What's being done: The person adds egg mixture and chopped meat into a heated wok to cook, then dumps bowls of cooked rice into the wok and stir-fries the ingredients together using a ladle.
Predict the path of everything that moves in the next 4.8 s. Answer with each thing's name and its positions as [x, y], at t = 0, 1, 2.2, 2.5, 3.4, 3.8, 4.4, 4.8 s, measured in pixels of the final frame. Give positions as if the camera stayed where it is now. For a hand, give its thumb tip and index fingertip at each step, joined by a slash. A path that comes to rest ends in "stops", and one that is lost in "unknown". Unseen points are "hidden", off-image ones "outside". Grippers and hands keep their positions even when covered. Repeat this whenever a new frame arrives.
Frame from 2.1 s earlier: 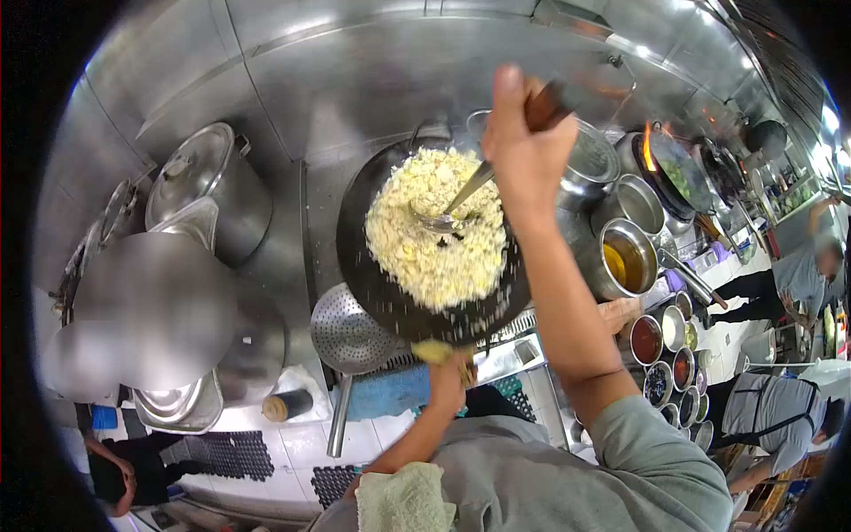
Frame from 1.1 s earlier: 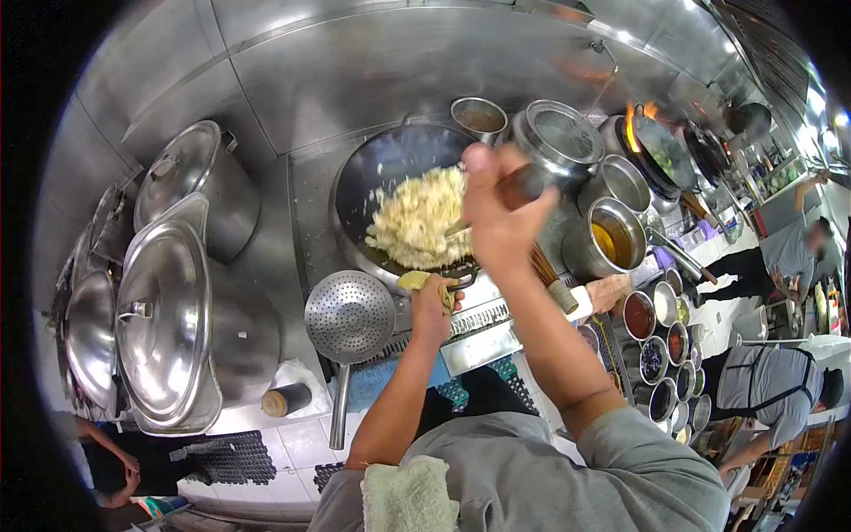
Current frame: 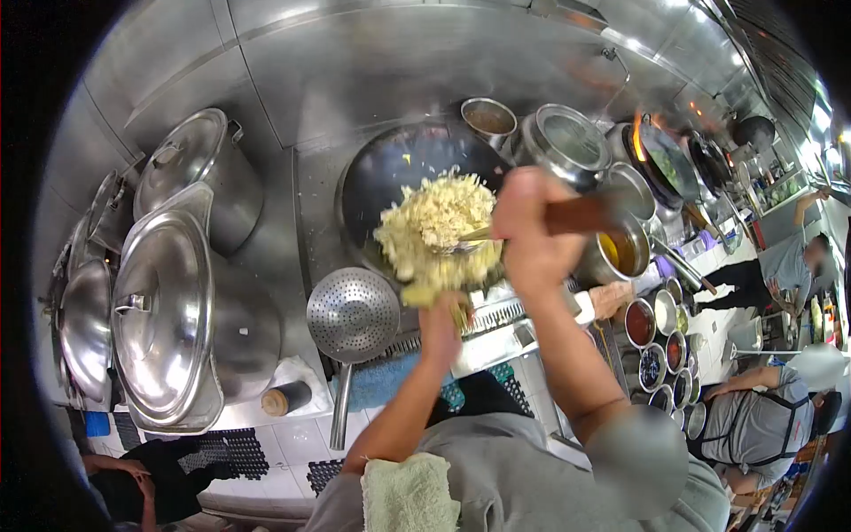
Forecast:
black wok: [428, 207] [433, 238] [435, 237] [430, 231] [434, 237] [438, 233] [423, 215] [427, 215]
metal ladle with wooden handle: [489, 233] [503, 185] [497, 185] [479, 197] [507, 184] [502, 177] [456, 218] [458, 214]
yellow cloth: [425, 295] [436, 360] [432, 348] [431, 336] [433, 350] [435, 346] [423, 310] [426, 312]
left hand: [453, 310]/[457, 309] [462, 345]/[463, 339] [462, 346]/[466, 345] [458, 332]/[464, 336] [461, 339]/[467, 342] [460, 335]/[468, 337] [448, 315]/[453, 317] [453, 319]/[456, 323]
right hand: [516, 178]/[504, 215] [552, 116]/[533, 168] [557, 65]/[550, 128] [516, 123]/[508, 165] [560, 75]/[544, 141] [544, 71]/[535, 128] [480, 149]/[481, 184] [492, 144]/[490, 168]

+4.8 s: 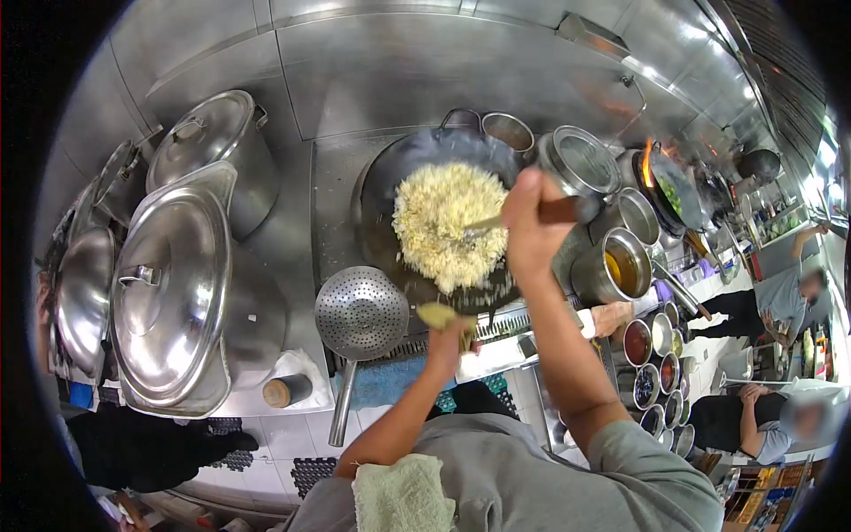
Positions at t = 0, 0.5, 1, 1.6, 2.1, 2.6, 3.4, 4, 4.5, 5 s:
black wok: [448, 221] [452, 247] [453, 231] [450, 222] [453, 249] [453, 234] [454, 241] [449, 207] [452, 197] [454, 201]
metal ladle with wooden handle: [499, 221] [537, 186] [556, 201] [510, 222] [547, 192] [562, 211] [569, 203] [509, 227] [621, 86] [552, 138]
yellow cloth: [439, 315] [441, 359] [442, 330] [441, 316] [441, 363] [443, 335] [440, 350] [438, 292] [440, 273] [435, 352]
left hand: [465, 324]/[468, 328] [471, 351]/[475, 350] [471, 328]/[478, 331] [468, 325]/[473, 328] [470, 356]/[478, 356] [472, 331]/[476, 332] [467, 345]/[474, 347] [462, 298]/[472, 304] [463, 269]/[465, 276] [447, 351]/[451, 355]
right hand: [537, 161]/[531, 182] [605, 125]/[581, 166] [627, 130]/[600, 163] [553, 175]/[545, 198] [624, 136]/[599, 171] [643, 137]/[619, 171] [642, 135]/[616, 181] [555, 163]/[551, 199] outside/[711, 37] [582, 71]/[581, 104]

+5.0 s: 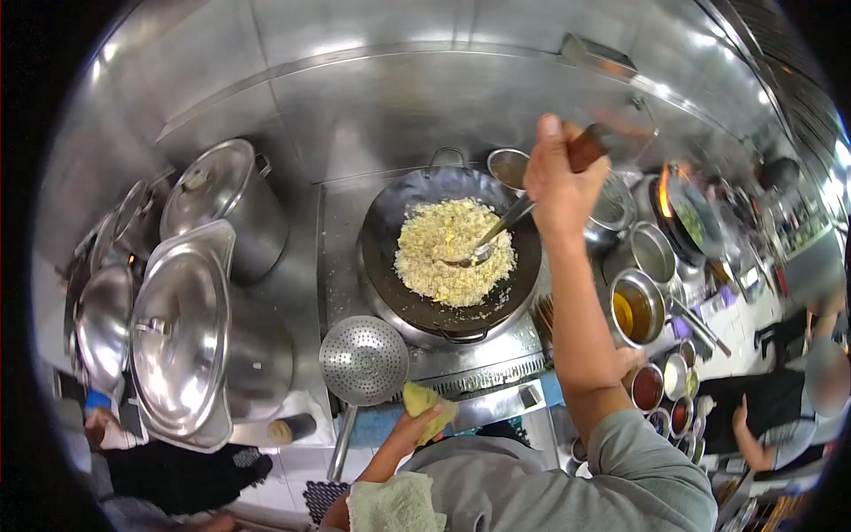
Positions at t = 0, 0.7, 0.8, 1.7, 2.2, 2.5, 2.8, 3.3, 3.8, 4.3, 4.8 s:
metal ladle with wooden handle: [516, 213] [471, 312] [477, 306] [543, 269] [552, 256] [529, 222] [522, 221] [504, 257] [502, 259] [454, 272] [583, 298]
yellow cloth: [427, 404] [442, 451] [438, 454] [388, 410] stops
left hand: [437, 405]/[444, 407] [459, 449]/[454, 446] [456, 454]/[452, 452] [407, 406]/[402, 407] [408, 409]/[406, 412] [409, 406]/[408, 411] [408, 406]/[409, 411] [411, 406]/[410, 413] [411, 406]/[407, 411] [410, 405]/[408, 410] [409, 406]/[403, 404]
right hand: [550, 125]/[550, 166] [479, 404]/[475, 395] [480, 396]/[476, 386] [566, 209]/[567, 242] [560, 171]/[561, 201] [546, 166]/[554, 203] [534, 162]/[542, 203] [493, 165]/[509, 202] [481, 174]/[500, 213] [431, 196]/[448, 224] [617, 230]/[618, 269]

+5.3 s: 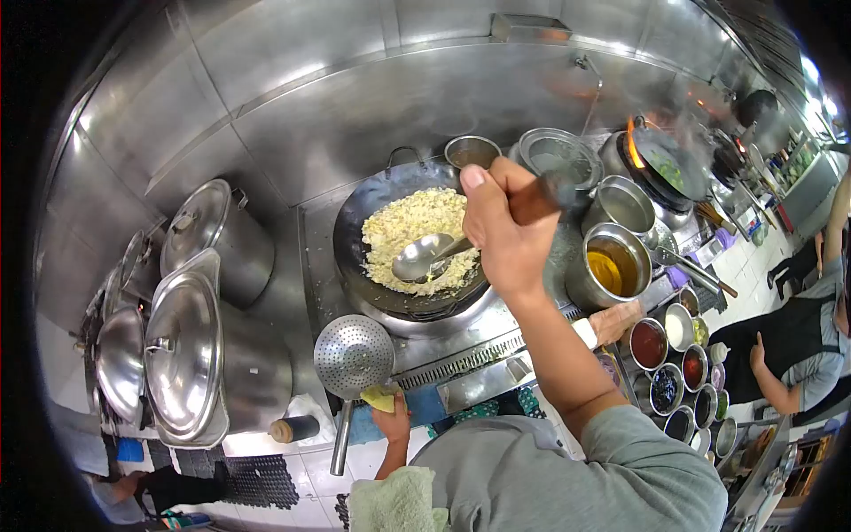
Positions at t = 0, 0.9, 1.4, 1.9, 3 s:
metal ladle with wooden handle: [459, 246] [509, 214] [492, 203] [466, 235] [477, 195]
yellow cloth: [380, 398] [381, 397] [380, 397] [382, 405] [454, 413]
left hand: [398, 393]/[393, 393] [397, 393]/[394, 394] [396, 394]/[390, 394] [389, 398]/[389, 398] [432, 401]/[461, 398]
right hand: [455, 180]/[483, 222] [548, 148]/[552, 173] [522, 131]/[531, 155] [471, 174]/[489, 206] [497, 227]/[492, 204]

